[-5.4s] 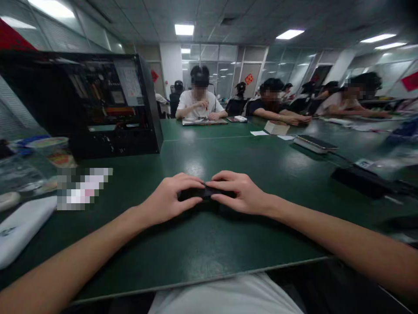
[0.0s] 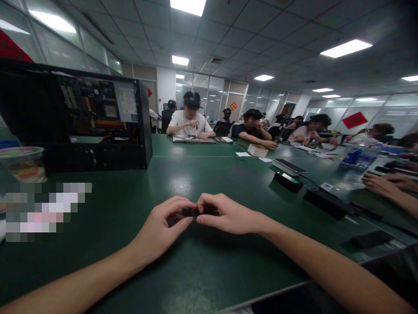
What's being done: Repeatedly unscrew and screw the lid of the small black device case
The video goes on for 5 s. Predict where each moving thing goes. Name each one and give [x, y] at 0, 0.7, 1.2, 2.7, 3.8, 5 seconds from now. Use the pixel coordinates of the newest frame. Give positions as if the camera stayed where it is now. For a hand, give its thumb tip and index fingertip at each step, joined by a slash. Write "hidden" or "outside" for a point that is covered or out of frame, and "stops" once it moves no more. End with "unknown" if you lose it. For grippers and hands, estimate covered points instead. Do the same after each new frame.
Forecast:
flat black case lid: [198, 211] [286, 174] [285, 175] [288, 175] [292, 180] [292, 180]
black device case body with green circuit board: [325, 205] [325, 205] [325, 205] [325, 205] [297, 201] [195, 225]
flat black case lid: [327, 198] [327, 198] [327, 198] [327, 198] [297, 193] [196, 218]
orange and black screwdriver: [215, 213] [215, 213] [215, 213] [215, 213] [215, 213] [213, 204]
left hand: [191, 218]/[198, 210] [191, 219]/[198, 220] [191, 220]/[198, 225] [192, 224]/[199, 230] [191, 222]/[199, 226] [195, 226]/[198, 214]
right hand: [196, 223]/[199, 217] [281, 172]/[284, 172] [282, 175]/[285, 173] [279, 172]/[282, 171] [297, 185]/[321, 193] [220, 210]/[218, 207]

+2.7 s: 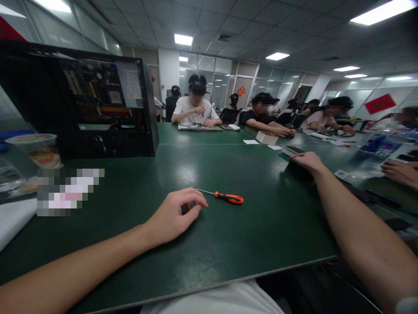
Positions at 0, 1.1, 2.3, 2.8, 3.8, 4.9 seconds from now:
black device case body with green circuit board: [349, 192] [320, 183] [204, 206] [208, 206] stops
flat black case lid: [351, 187] [321, 174] [203, 199] [207, 200] stops
orange and black screwdriver: [223, 196] [223, 196] [221, 188] [239, 165] [226, 163] [221, 169]
left hand: [200, 206]/[207, 211] [199, 204]/[207, 207] [203, 207]/[206, 197] [214, 208]/[215, 196] [213, 210]/[214, 198] [212, 211]/[213, 198]
right hand: [288, 159]/[292, 158] [309, 170]/[335, 179] [227, 194]/[225, 191] [240, 154]/[238, 148] [222, 152]/[218, 145] [220, 170]/[216, 169]

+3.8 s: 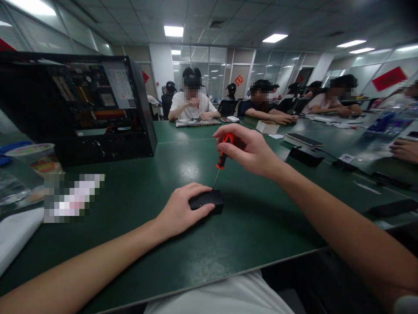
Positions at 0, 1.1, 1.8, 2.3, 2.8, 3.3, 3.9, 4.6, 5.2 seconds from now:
orange and black screwdriver: [222, 159] [218, 165] [216, 173] [217, 178] [218, 179] [214, 178] [212, 176] [230, 184] [246, 182]
left hand: [214, 206]/[214, 194] [213, 208]/[213, 194] [206, 203]/[211, 204] [206, 207]/[210, 207] [206, 211]/[210, 197] [207, 210]/[209, 203] [207, 211]/[209, 206] [209, 211]/[214, 193] [220, 217]/[219, 200]
right hand: [217, 148]/[213, 141] [216, 167]/[213, 165] [212, 172]/[215, 173] [213, 176]/[219, 176] [216, 177]/[218, 177] [212, 175]/[215, 174] [204, 176]/[210, 174] [235, 184]/[236, 192] [247, 189]/[238, 186]

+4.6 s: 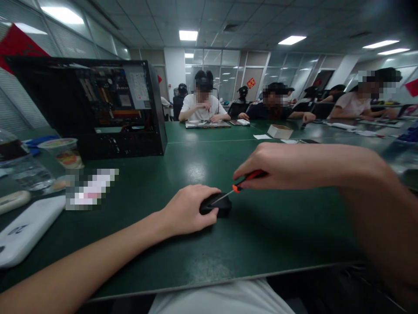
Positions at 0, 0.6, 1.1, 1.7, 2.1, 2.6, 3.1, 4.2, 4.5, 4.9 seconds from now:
black device case body with green circuit board: [214, 208] [215, 211] [215, 211] [214, 212] [214, 211] [210, 205] [208, 202] [209, 199] stops
flat black case lid: [214, 201] [215, 205] [214, 206] [214, 207] [214, 205] [210, 198] [207, 194] [203, 176] [192, 181] [193, 185]
orange and black screwdriver: [239, 186] [257, 185] [259, 184] [251, 190] [241, 195] [237, 196] [237, 196] [244, 177] [238, 182] [250, 185]
left hand: [215, 212]/[221, 195] [226, 219]/[226, 202] [226, 219]/[226, 201] [226, 219]/[225, 201] [228, 217]/[224, 201] [218, 208]/[219, 192] [212, 204]/[211, 190] [204, 181]/[203, 175] [196, 176]/[192, 188] [195, 179]/[192, 183]
right hand: [244, 186]/[245, 194] [256, 193]/[246, 189] [260, 190]/[250, 189] [252, 196]/[244, 195] [235, 203]/[237, 205] [231, 204]/[227, 201] [231, 203]/[227, 199] [239, 182]/[245, 182] [233, 185]/[237, 184] [219, 208]/[210, 182]

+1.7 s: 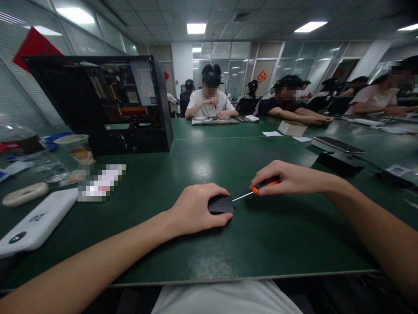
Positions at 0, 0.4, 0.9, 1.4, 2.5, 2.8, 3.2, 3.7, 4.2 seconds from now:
black device case body with green circuit board: [219, 209] [219, 208] [215, 202] [212, 199] [214, 196] [214, 196] [215, 196] [226, 190] [348, 136]
flat black case lid: [219, 204] [219, 203] [214, 195] [212, 191] [208, 173] [197, 178] [198, 182] [199, 181] [213, 184]
orange and black screwdriver: [258, 189] [247, 194] [241, 195] [241, 194] [252, 174] [244, 180] stops
left hand: [230, 217]/[230, 199] [232, 216]/[229, 199] [223, 206]/[224, 189] [216, 201]/[216, 187] [209, 178]/[208, 172] [201, 172]/[196, 185] [200, 176]/[197, 179] [199, 177]/[198, 178] [209, 185]/[212, 180]
right hand: [259, 195]/[250, 194] [241, 201]/[243, 203] [236, 202]/[232, 199] [237, 202]/[232, 197] [245, 180]/[252, 180] [239, 183]/[244, 183] [223, 206]/[216, 179] [230, 200]/[223, 183] [341, 140]/[356, 132]

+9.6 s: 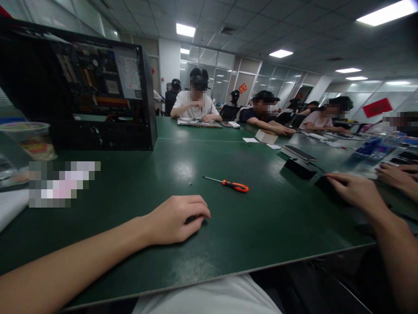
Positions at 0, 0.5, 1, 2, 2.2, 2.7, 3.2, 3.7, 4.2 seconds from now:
black device case body with green circuit board: [300, 170] [300, 170] [276, 178] [204, 204] [205, 204] [202, 205] stops
flat black case lid: [302, 165] [302, 165] [277, 173] [203, 196] [204, 196] [202, 197] stops
flat black case lid: [335, 182] [335, 183] [343, 185] [343, 185] [343, 185] [343, 185] [343, 185] [343, 185] hidden
orange and black screwdriver: [229, 184] [229, 184] [229, 184] [228, 184] [226, 183] [232, 163] [224, 164] [217, 166] [213, 172]
left hand: [202, 219]/[210, 224] [203, 222]/[211, 226] [202, 222]/[211, 227] [205, 200]/[208, 192] [209, 203]/[210, 192] [210, 204]/[211, 192] [208, 204]/[210, 193] [210, 205]/[210, 193] [204, 207]/[206, 201]

